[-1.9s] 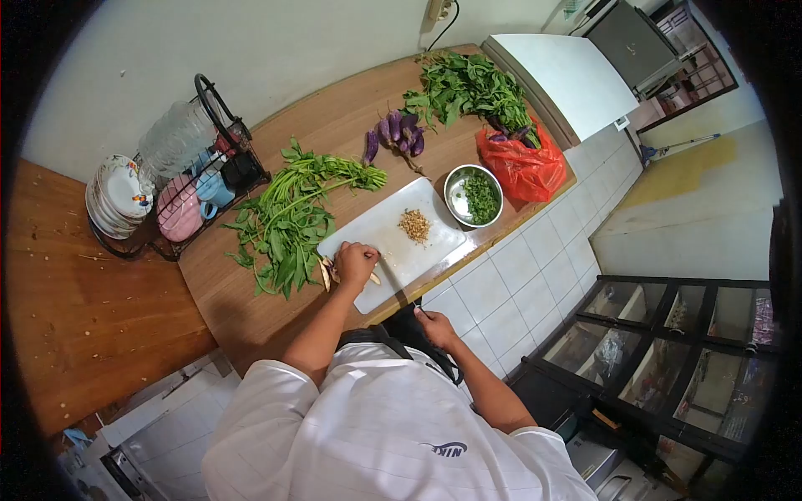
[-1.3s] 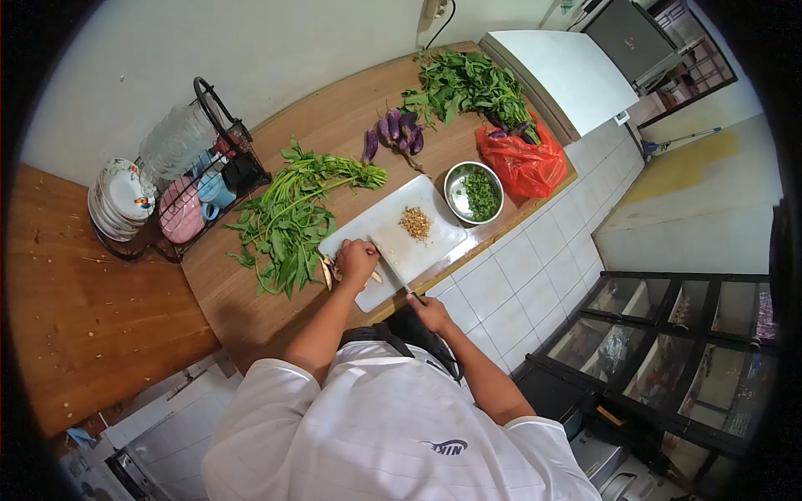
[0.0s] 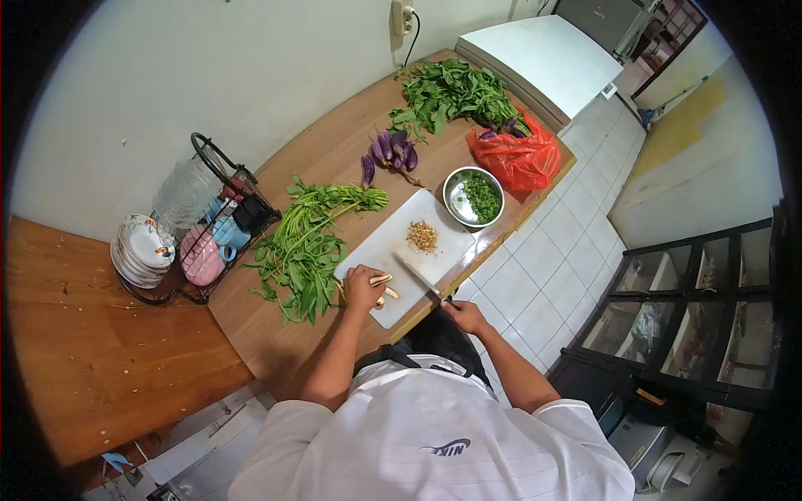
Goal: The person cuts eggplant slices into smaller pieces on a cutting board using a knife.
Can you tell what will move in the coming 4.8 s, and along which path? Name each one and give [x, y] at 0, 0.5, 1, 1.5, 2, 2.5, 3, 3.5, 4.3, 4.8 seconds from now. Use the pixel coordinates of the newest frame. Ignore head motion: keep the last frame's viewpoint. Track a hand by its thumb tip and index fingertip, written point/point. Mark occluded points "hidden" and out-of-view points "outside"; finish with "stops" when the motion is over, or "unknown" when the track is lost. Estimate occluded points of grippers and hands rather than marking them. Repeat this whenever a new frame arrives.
kitchen knife with black handle: [425, 282] [428, 291] [425, 293] [424, 294] [428, 282] [423, 281] [409, 284] [405, 277] [407, 274] [411, 291]
thin eggplant strip: [380, 279] [379, 271] [377, 266] [380, 273] [380, 273] [399, 259] [396, 256] [396, 253] [396, 251] [397, 261]
left hand: [384, 284]/[382, 275] [381, 273]/[378, 267] [377, 257]/[374, 257] [378, 265]/[364, 261] [374, 254]/[367, 250] [399, 265]/[390, 248] [397, 265]/[394, 256] stops
right hand: [442, 302]/[451, 315] [445, 318]/[450, 331] [444, 320]/[450, 332] [448, 317]/[452, 329] [450, 308]/[452, 319] [439, 298]/[445, 318] [419, 304]/[421, 312] [412, 300]/[415, 308] [413, 294]/[417, 307] [418, 311]/[421, 324]

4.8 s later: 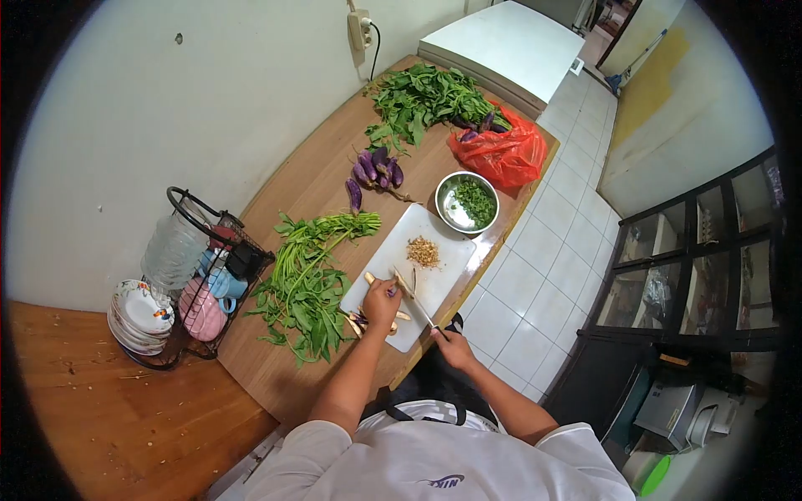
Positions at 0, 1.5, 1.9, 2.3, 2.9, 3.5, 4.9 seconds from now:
kitchen knife with black handle: [422, 311] [419, 290] [451, 306] [444, 306] [445, 304] [458, 296] [433, 292]
left hand: [400, 290]/[395, 280] [401, 292]/[395, 282] [400, 284]/[390, 273] [391, 272]/[385, 273] [405, 282]/[402, 274] [390, 294]/[386, 292] [403, 276]/[400, 275]
right hand: [433, 329]/[438, 341] [429, 303]/[434, 325] [470, 337]/[475, 360] [461, 339]/[463, 356] [462, 334]/[464, 348] [477, 321]/[479, 335] [452, 310]/[458, 320]

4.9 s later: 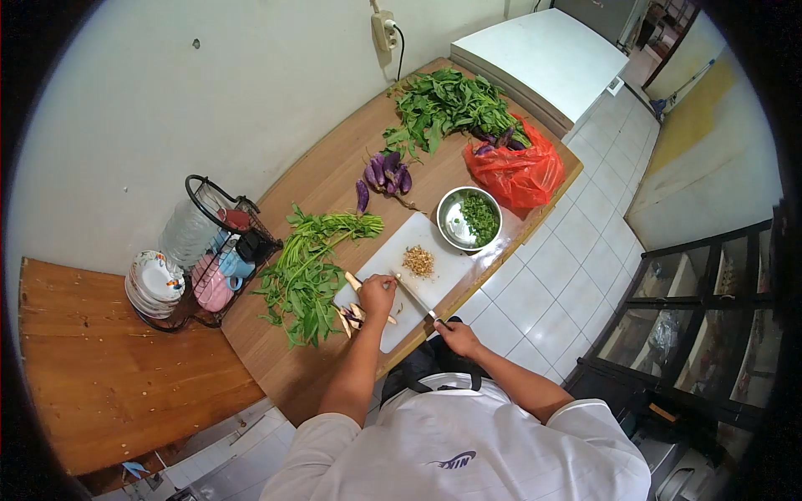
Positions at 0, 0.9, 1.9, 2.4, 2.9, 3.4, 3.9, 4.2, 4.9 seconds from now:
thin eggplant strip: [391, 279] [390, 280] [388, 284] stops
left hand: [394, 282]/[392, 280] [394, 283]/[392, 281] [393, 286]/[391, 284] [393, 289]/[392, 287] stops
right hand: [433, 323]/[441, 332] [435, 321]/[442, 331] [434, 320]/[441, 328] [435, 315]/[440, 322] [426, 313]/[436, 321] [426, 312]/[432, 317] [424, 320]/[431, 324] [428, 328]/[434, 335] [426, 321]/[430, 321]

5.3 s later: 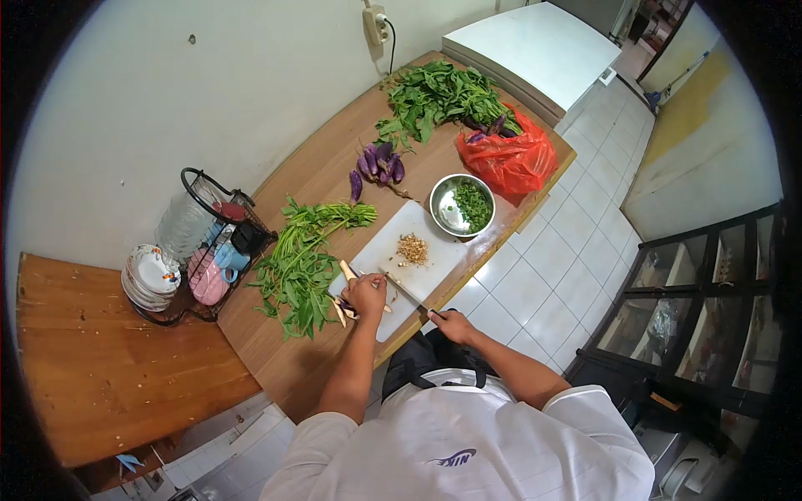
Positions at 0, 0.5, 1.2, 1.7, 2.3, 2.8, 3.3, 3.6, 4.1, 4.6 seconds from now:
kitchen knife with black handle: [410, 296] [403, 291] [404, 291] [403, 296] [421, 291] stops
thin eggplant strip: [381, 279] [380, 280] [379, 282] [377, 281] [388, 273] stops
left hand: [384, 279]/[381, 279] [382, 279]/[381, 278] [383, 280]/[381, 279] [381, 281]/[379, 281] [392, 274]/[390, 272] [399, 269]/[396, 266] stops
right hand: [428, 313]/[438, 325] [420, 308]/[428, 314] [421, 309]/[429, 316] [421, 314]/[428, 322] [437, 315]/[444, 327] [440, 309]/[445, 325] [443, 306]/[450, 325] [444, 308]/[453, 328] [444, 308]/[452, 327] [448, 313]/[455, 326]

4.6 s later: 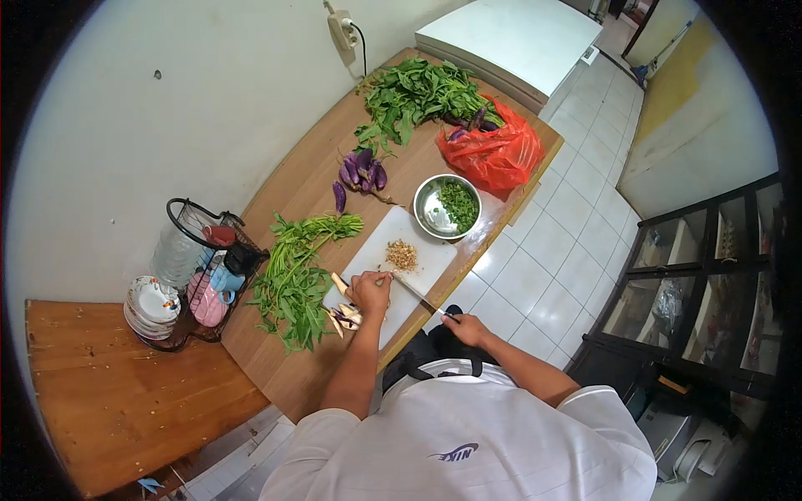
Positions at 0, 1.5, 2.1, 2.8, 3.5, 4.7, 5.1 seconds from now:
kitchen knife with black handle: [419, 296] [399, 288] [424, 296] [400, 292] [407, 274] [410, 298] [402, 290]
thin eggplant strip: [381, 278] [358, 292] [358, 292] [358, 292] [348, 290] [378, 290] [377, 291]
left hand: [389, 277]/[386, 276] [358, 317]/[356, 312] [404, 260]/[377, 229] [351, 291]/[347, 289] [360, 288]/[350, 289] [384, 289]/[382, 289] [383, 290]/[381, 291]
right hand: [441, 318]/[451, 329] [417, 310]/[431, 312] [433, 324]/[448, 328] [423, 319]/[427, 311] [438, 295]/[444, 296] [438, 318]/[446, 312] [427, 309]/[435, 305]

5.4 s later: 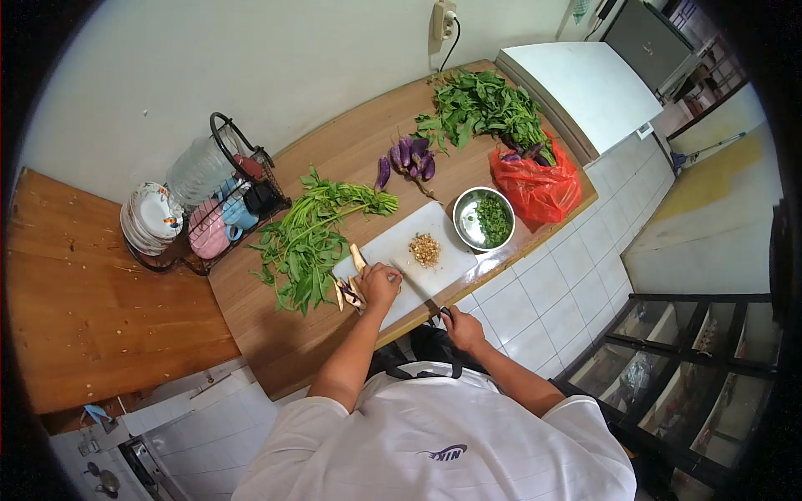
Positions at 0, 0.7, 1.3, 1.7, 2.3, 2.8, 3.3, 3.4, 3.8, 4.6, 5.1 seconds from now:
left hand: [400, 277]/[397, 276] [400, 277]/[398, 277] [399, 279]/[397, 278] [398, 279]/[394, 278] [397, 281]/[394, 280] [396, 282]/[392, 280] [393, 283]/[390, 282] [394, 284]/[390, 282] [393, 284]/[390, 284] [392, 285]/[389, 285] [387, 290]/[383, 285]

